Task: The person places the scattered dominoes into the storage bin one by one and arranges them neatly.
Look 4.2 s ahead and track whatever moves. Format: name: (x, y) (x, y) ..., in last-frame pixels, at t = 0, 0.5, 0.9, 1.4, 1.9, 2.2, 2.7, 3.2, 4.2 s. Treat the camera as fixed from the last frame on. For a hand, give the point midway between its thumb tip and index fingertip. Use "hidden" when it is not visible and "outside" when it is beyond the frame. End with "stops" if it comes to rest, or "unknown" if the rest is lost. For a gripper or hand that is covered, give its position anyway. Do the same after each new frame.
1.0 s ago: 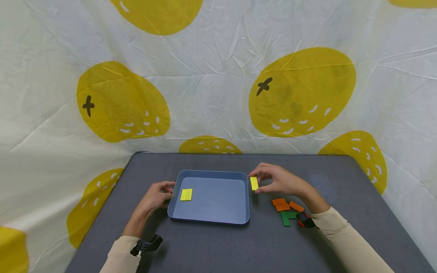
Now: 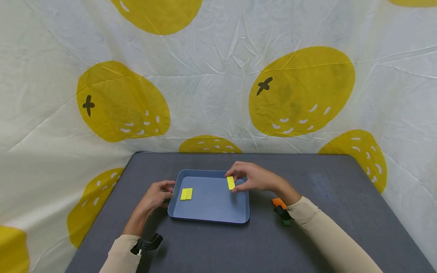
yellow domino: (231, 183) (218, 183) (210, 183) (202, 185) (198, 188) (197, 189) (197, 193) stops
right hand: (234, 186) (221, 186) (213, 187) (205, 189) (200, 191) (199, 192) (199, 196) (197, 197) (201, 189)

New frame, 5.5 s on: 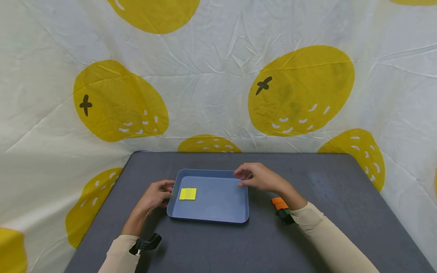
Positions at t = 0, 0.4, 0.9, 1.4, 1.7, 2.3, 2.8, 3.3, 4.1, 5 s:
orange domino: (277, 200) (277, 200) (277, 200) (277, 200) (276, 201) (273, 195) (274, 193) (273, 192) (270, 192) (262, 187)
right hand: (241, 182) (251, 184) (263, 190) (274, 196) (274, 199) (273, 195) (276, 195) (276, 194) (274, 193) (266, 188)

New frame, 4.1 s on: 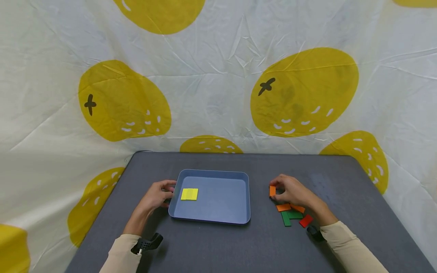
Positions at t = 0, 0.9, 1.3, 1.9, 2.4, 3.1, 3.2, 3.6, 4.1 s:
orange domino: (272, 191) (265, 186) (258, 183) (244, 183) (233, 184) (214, 185) (212, 185) (205, 187) (201, 189)
right hand: (276, 193) (269, 187) (260, 185) (247, 185) (234, 186) (216, 187) (214, 187) (206, 190) (203, 192)

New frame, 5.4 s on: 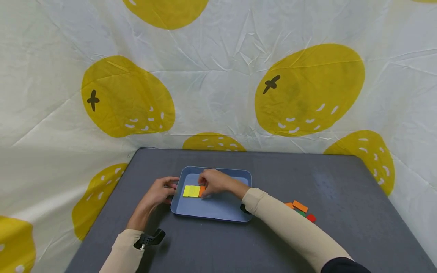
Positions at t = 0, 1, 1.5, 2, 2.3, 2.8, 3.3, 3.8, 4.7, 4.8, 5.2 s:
orange domino: (290, 205) (290, 205) (290, 205) (290, 205) (290, 205) (290, 205) (286, 206) (283, 202) (283, 200) stops
right hand: (204, 192) (224, 188) (242, 188) (262, 190) (273, 194) (283, 202) (287, 206) (282, 203) (284, 201) stops

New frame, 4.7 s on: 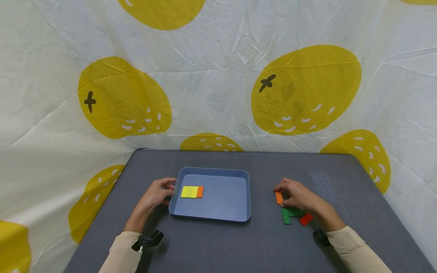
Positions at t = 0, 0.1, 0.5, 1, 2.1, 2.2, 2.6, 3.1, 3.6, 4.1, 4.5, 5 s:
orange domino: (279, 198) (279, 197) (280, 196) (278, 194) (262, 183) (259, 182) (245, 182) (232, 184) (222, 186) (213, 187) (208, 188) (207, 189)
right hand: (281, 200) (282, 199) (283, 198) (282, 195) (264, 185) (262, 185) (248, 183) (235, 186) (224, 188) (215, 189) (210, 191) (209, 192)

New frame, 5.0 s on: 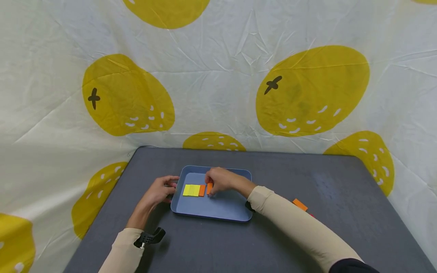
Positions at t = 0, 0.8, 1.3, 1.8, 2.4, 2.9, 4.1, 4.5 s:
right hand: (212, 191) (210, 193) (213, 187) (231, 182) (262, 183) (283, 192) (304, 208) (300, 206)

